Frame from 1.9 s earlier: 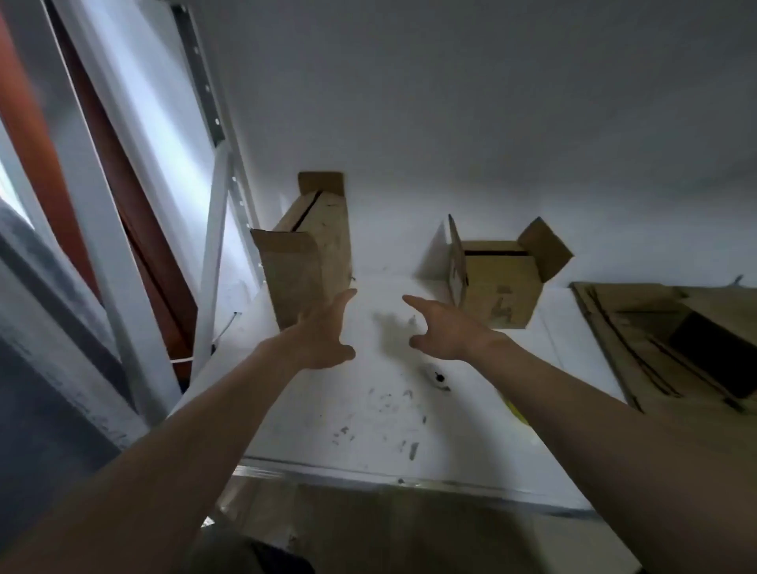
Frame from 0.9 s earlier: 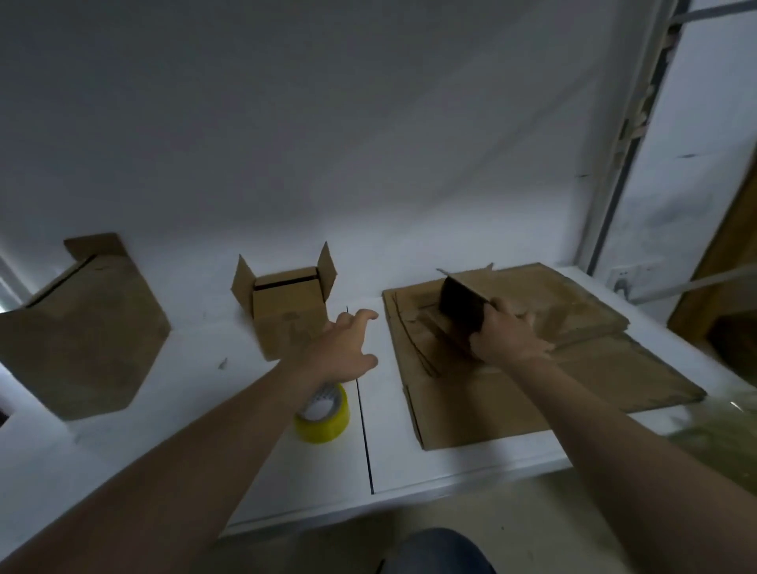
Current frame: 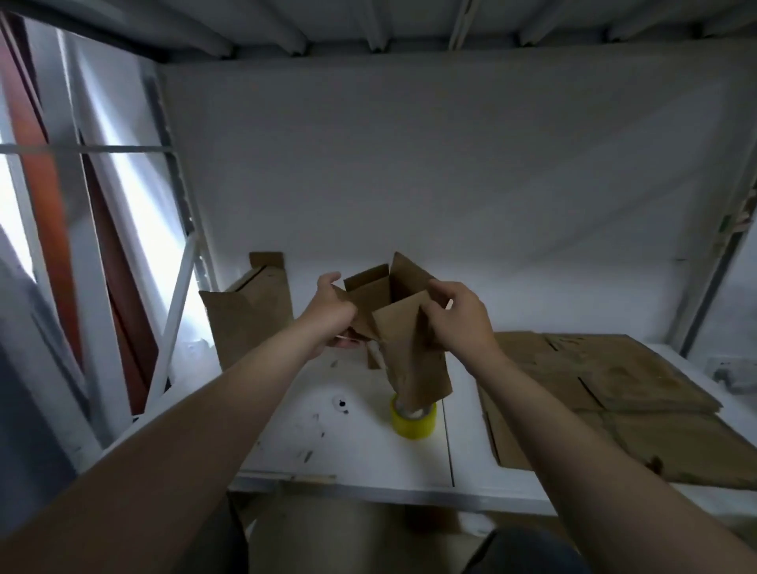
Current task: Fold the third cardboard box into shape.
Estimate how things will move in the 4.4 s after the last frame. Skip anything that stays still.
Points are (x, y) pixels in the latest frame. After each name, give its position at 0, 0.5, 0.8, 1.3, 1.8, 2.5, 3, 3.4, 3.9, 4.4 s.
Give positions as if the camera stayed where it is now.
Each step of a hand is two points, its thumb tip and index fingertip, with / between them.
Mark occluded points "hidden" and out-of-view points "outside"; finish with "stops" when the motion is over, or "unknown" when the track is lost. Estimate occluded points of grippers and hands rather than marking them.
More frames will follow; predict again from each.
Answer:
small cardboard box with white label: (396, 325) (327, 379) (287, 383) (273, 397) (274, 396) (266, 398) (255, 388) (270, 394) (279, 407) (312, 402)
left hand: (352, 315)/(344, 279) (292, 348)/(309, 333) (253, 352)/(268, 342) (234, 380)/(250, 368) (250, 378)/(245, 353) (256, 366)/(269, 360) (244, 355)/(247, 338) (287, 369)/(280, 351) (278, 386)/(260, 375) (320, 406)/(330, 389)
right hand: (427, 296)/(431, 277) (360, 349)/(369, 316) (319, 363)/(341, 342) (292, 389)/(312, 356) (293, 398)/(319, 357) (267, 402)/(281, 366) (264, 387)/(283, 372) (265, 387)/(286, 366) (284, 428)/(289, 398) (334, 375)/(340, 387)

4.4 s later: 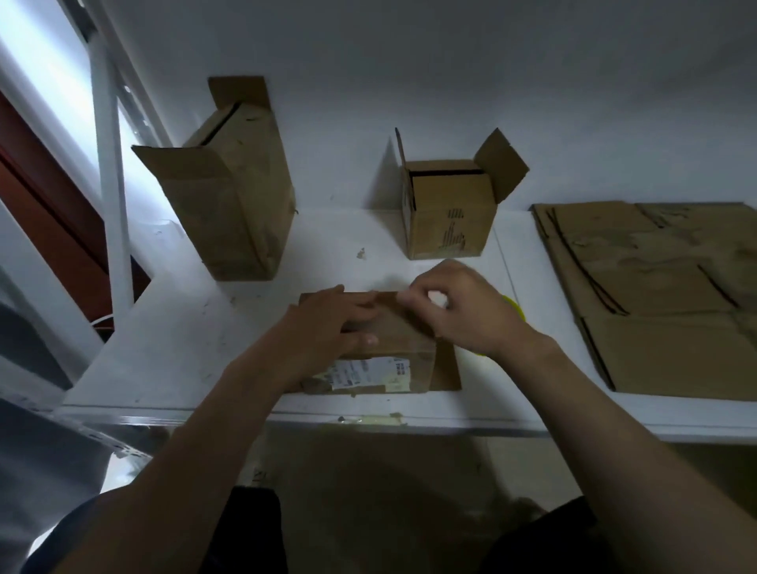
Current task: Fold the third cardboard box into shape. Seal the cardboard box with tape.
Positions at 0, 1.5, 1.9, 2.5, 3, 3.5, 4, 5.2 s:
small cardboard box with white label: (376, 343) (416, 357) stops
yellow tape roll: (513, 310) (435, 273) (416, 274) (400, 284) (391, 285) (416, 289) (397, 283) (432, 296)
left hand: (373, 332)/(382, 304) (413, 290)/(396, 237) (406, 289)/(397, 270) (351, 299)/(359, 292) (352, 287)/(360, 288) (361, 296)/(368, 297) (364, 303)/(367, 313) (376, 317)/(385, 329)
right hand: (399, 292)/(407, 309) (439, 285)/(453, 299) (425, 290)/(435, 294) (399, 323)/(397, 300) (357, 286)/(352, 262) (392, 270)/(389, 246) (402, 297)/(375, 252) (457, 306)/(432, 261)

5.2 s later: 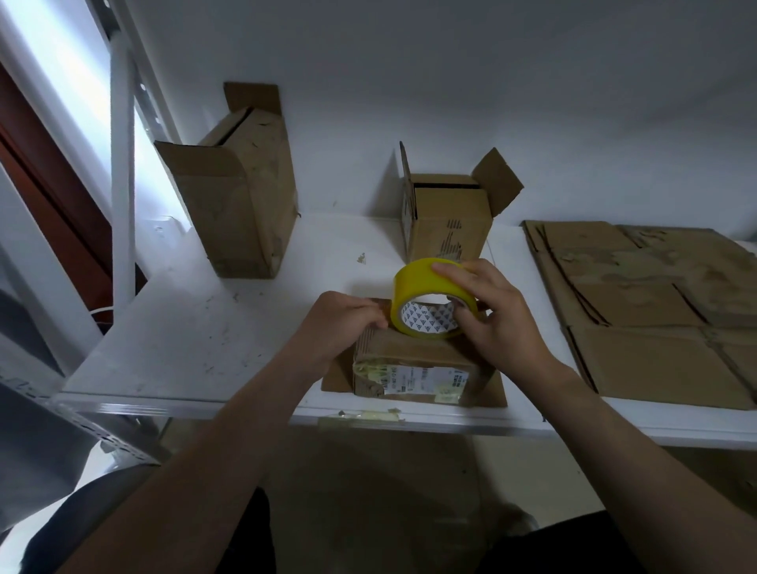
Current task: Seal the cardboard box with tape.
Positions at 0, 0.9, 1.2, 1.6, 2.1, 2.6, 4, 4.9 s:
small cardboard box with white label: (420, 357) (420, 357) (420, 357) (420, 357) (420, 357) (420, 357) (420, 357) (440, 357)
yellow tape roll: (433, 298) (409, 298) (422, 300) (432, 306) (423, 306) (425, 306) (449, 307) (476, 309)
left hand: (382, 314)/(391, 325) (310, 304)/(312, 321) (317, 321)/(319, 340) (332, 332)/(334, 347) (341, 347)/(340, 361) (352, 358)/(339, 336) (393, 377)/(372, 302) (426, 381)/(395, 299)
right hand: (457, 307)/(438, 264) (425, 294)/(380, 272) (441, 300)/(391, 275) (458, 305)/(410, 277) (436, 304)/(393, 282) (443, 306)/(400, 276) (477, 310)/(439, 271) (503, 316)/(493, 271)

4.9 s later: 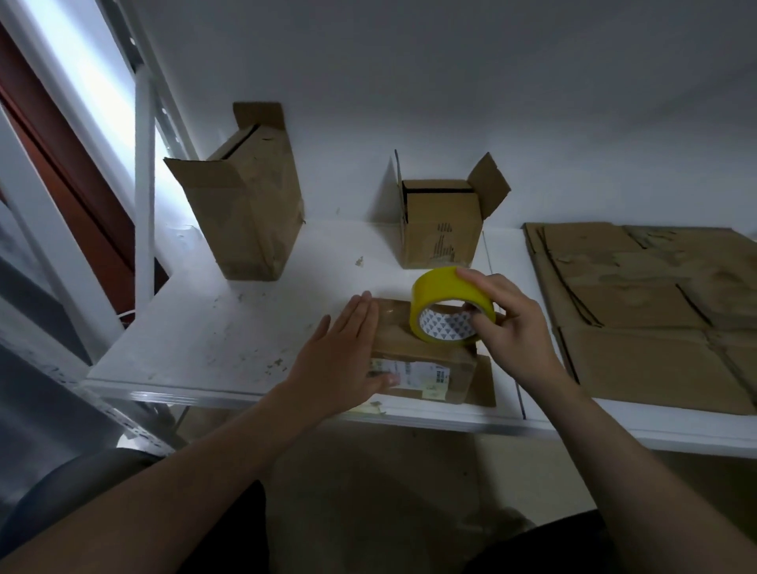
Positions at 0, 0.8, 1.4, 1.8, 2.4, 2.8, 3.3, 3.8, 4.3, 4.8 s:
small cardboard box with white label: (416, 353) (412, 351) (362, 347) (361, 346) (365, 342) (350, 340) (307, 313) (338, 297) (333, 296) (332, 301)
yellow tape roll: (451, 307) (461, 306) (417, 305) (452, 313) (454, 340) (441, 350) (340, 380) (311, 362) (320, 359) (322, 394)
left hand: (401, 374)/(374, 297) (435, 380)/(398, 293) (384, 357)/(350, 289) (393, 362)/(354, 290) (394, 360)/(364, 292) (414, 358)/(413, 310) (306, 354)/(317, 326) (306, 319)/(319, 303) (318, 331)/(307, 335) (326, 354)/(332, 358)
right hand: (472, 312)/(457, 269) (485, 318)/(476, 274) (436, 319)/(442, 276) (474, 324)/(457, 284) (472, 351)/(454, 320) (453, 366)/(434, 323) (357, 390)/(337, 350) (333, 299)/(325, 290) (320, 318)/(320, 294) (324, 321)/(318, 290)

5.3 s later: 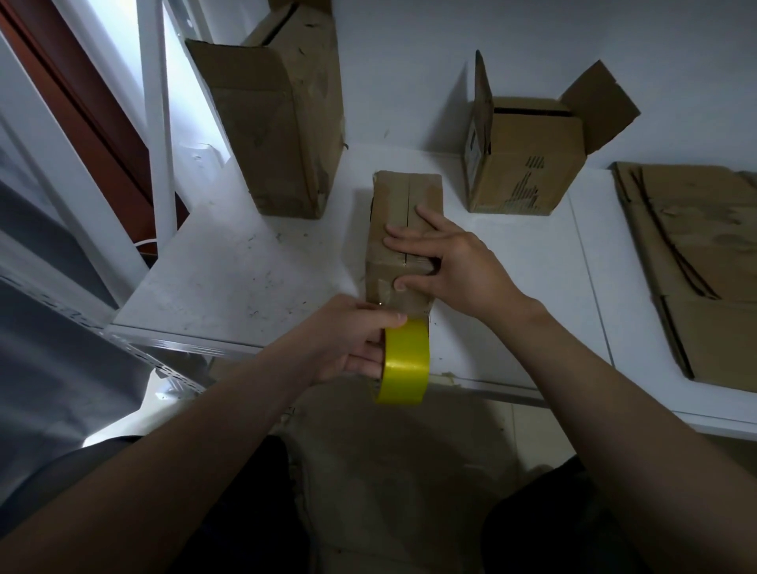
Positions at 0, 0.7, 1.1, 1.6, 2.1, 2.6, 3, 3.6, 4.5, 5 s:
yellow tape roll: (403, 360) (394, 363) (394, 361) (394, 360) (394, 361) (395, 368) (396, 367) (398, 370) (340, 357) (333, 312)
small white cutter: (451, 266) (451, 266) (451, 266) (452, 271) (502, 213) (412, 288) (405, 297) (424, 302) (476, 334) hidden
left hand: (406, 317)/(402, 323) (398, 312)/(395, 320) (399, 306)/(392, 316) (400, 303)/(391, 315) (405, 307)/(400, 317) (404, 313)/(401, 327) (407, 312)/(403, 325) (408, 317)/(406, 324) (358, 304)/(354, 311) (333, 261)/(324, 258)
right hand: (397, 286)/(387, 235) (452, 232)/(437, 202) (480, 287)/(443, 267) (462, 280)/(441, 263) (491, 221)/(503, 213) (413, 293)/(415, 287) (398, 306)/(413, 303) (423, 317)/(439, 306) (474, 340)/(483, 337) (392, 243)/(393, 206)

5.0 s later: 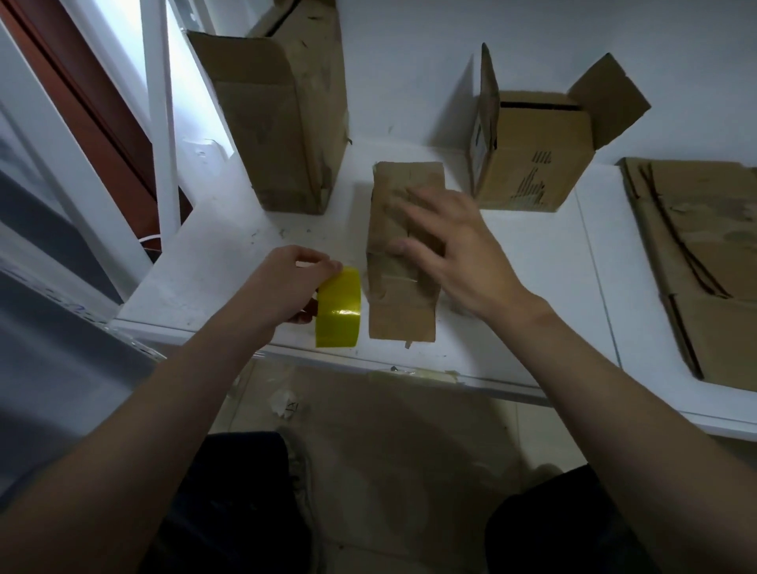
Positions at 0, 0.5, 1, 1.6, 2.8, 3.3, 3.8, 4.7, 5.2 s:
small cardboard box with white label: (403, 246) (401, 242) (401, 241) (407, 231) (407, 231) (407, 231) (407, 231) (392, 222) (389, 231)
yellow tape roll: (337, 308) (340, 310) (354, 317) (433, 295) (487, 249) (467, 236) (470, 248) (463, 250) (456, 248)
left hand: (337, 257)/(328, 254) (333, 258)/(327, 254) (339, 261)/(341, 258) (394, 265)/(393, 268) (342, 233)/(346, 237) (355, 216)/(367, 219) (344, 236)/(353, 244) (449, 282)/(429, 228) (379, 211)/(354, 184)
right hand: (398, 239)/(399, 201) (386, 282)/(389, 223) (378, 260)/(392, 215) (416, 314)/(428, 264) (478, 279)/(466, 252) (460, 261)/(453, 238) (455, 275)/(451, 251) (444, 276)/(440, 252) (439, 275)/(435, 248)

